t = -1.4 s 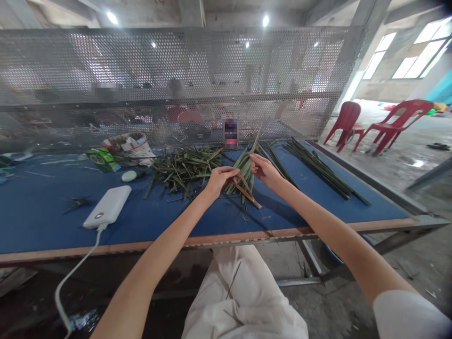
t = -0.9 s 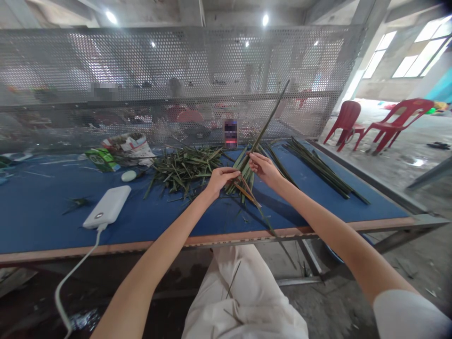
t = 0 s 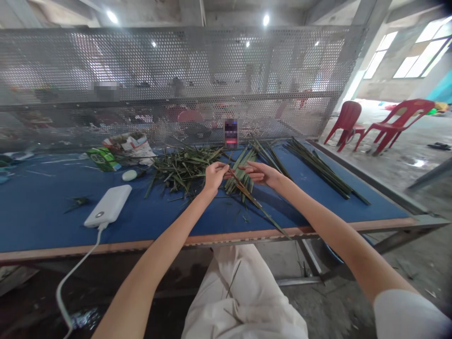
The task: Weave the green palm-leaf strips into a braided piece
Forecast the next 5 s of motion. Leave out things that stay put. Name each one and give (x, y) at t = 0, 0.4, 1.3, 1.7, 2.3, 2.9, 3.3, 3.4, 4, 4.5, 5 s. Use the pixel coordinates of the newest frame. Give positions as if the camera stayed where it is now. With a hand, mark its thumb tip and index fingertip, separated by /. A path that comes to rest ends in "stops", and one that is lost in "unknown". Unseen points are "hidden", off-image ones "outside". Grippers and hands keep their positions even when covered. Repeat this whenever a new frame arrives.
green palm-leaf braid with long strip ends: (232, 171) (232, 172) (238, 172) (239, 173) (242, 172) (239, 172) stops
left hand: (231, 165)/(229, 167) (230, 163)/(229, 166) (240, 169)/(237, 171) (242, 172)/(238, 174) (245, 171)/(240, 174) (241, 171)/(237, 173) stops
right hand: (246, 164)/(245, 167) (243, 169)/(246, 169) (240, 168)/(240, 174) (238, 169)/(242, 174) (242, 165)/(253, 174) (240, 171)/(238, 170) (240, 171)/(242, 175) (239, 170)/(243, 175) (242, 165)/(247, 172) (241, 163)/(245, 171) (242, 171)/(241, 176)

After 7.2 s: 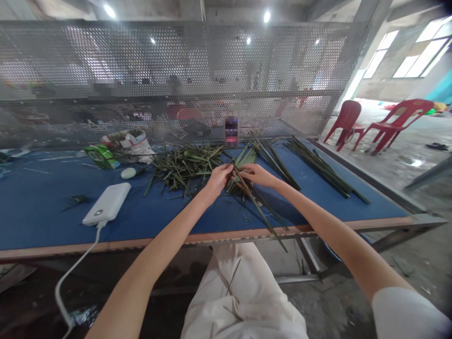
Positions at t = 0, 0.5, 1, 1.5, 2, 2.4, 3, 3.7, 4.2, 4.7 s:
left hand: (236, 165)/(234, 168) (236, 166)/(234, 169) (236, 166)/(235, 168) (237, 168)/(236, 171) (238, 170)/(238, 170) (238, 170)/(240, 171) (241, 175)/(241, 175) (235, 179)/(243, 178) (239, 172)/(242, 176) (243, 170)/(245, 170)
right hand: (239, 175)/(238, 177) (239, 176)/(233, 166) (239, 173)/(234, 166) (240, 173)/(235, 168) (241, 171)/(238, 170) (239, 169)/(242, 170) (241, 171)/(244, 175) (235, 173)/(239, 174) (238, 168)/(241, 171) (240, 167)/(241, 170)

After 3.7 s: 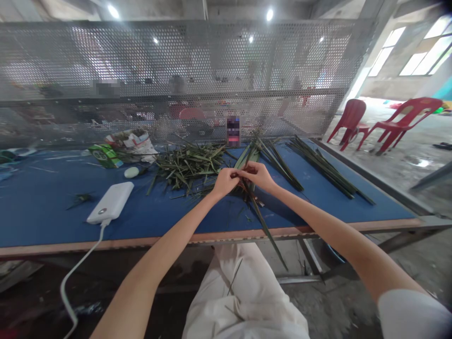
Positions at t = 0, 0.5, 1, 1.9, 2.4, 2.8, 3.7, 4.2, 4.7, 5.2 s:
green palm-leaf braid with long strip ends: (238, 175) (240, 171) (242, 169) (239, 169) (237, 170) (237, 172) (231, 166) (240, 168) stops
left hand: (237, 179)/(245, 177) (241, 172)/(244, 175) (245, 169)/(247, 170) (240, 161)/(243, 168) (238, 167)/(238, 169) (240, 170)/(239, 172) (228, 162)/(229, 164) (240, 167)/(240, 169) stops
right hand: (237, 172)/(241, 174) (240, 168)/(243, 170) (242, 166)/(243, 169) (242, 166)/(246, 169) (244, 171)/(241, 169) (243, 173)/(241, 171) (255, 159)/(254, 159) (248, 157)/(250, 161) (243, 164)/(244, 165) (242, 165)/(241, 168)

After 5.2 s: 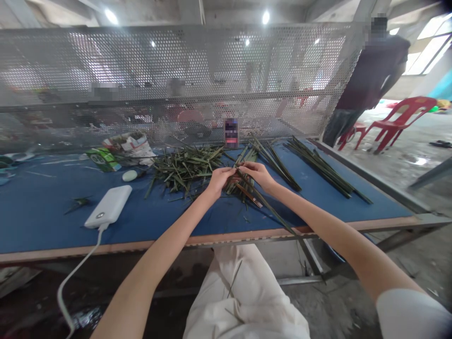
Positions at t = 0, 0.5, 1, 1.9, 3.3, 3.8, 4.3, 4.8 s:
left hand: (238, 169)/(239, 172) (242, 170)/(242, 172) (238, 168)/(240, 171) (237, 167)/(239, 169) (238, 167)/(238, 171) (230, 164)/(230, 165) stops
right hand: (240, 167)/(239, 169) (243, 163)/(243, 167) (241, 166)/(244, 175) (240, 170)/(240, 171) (239, 174)/(241, 174) (235, 181)/(238, 185) (235, 182)/(245, 186) (235, 185)/(243, 189)

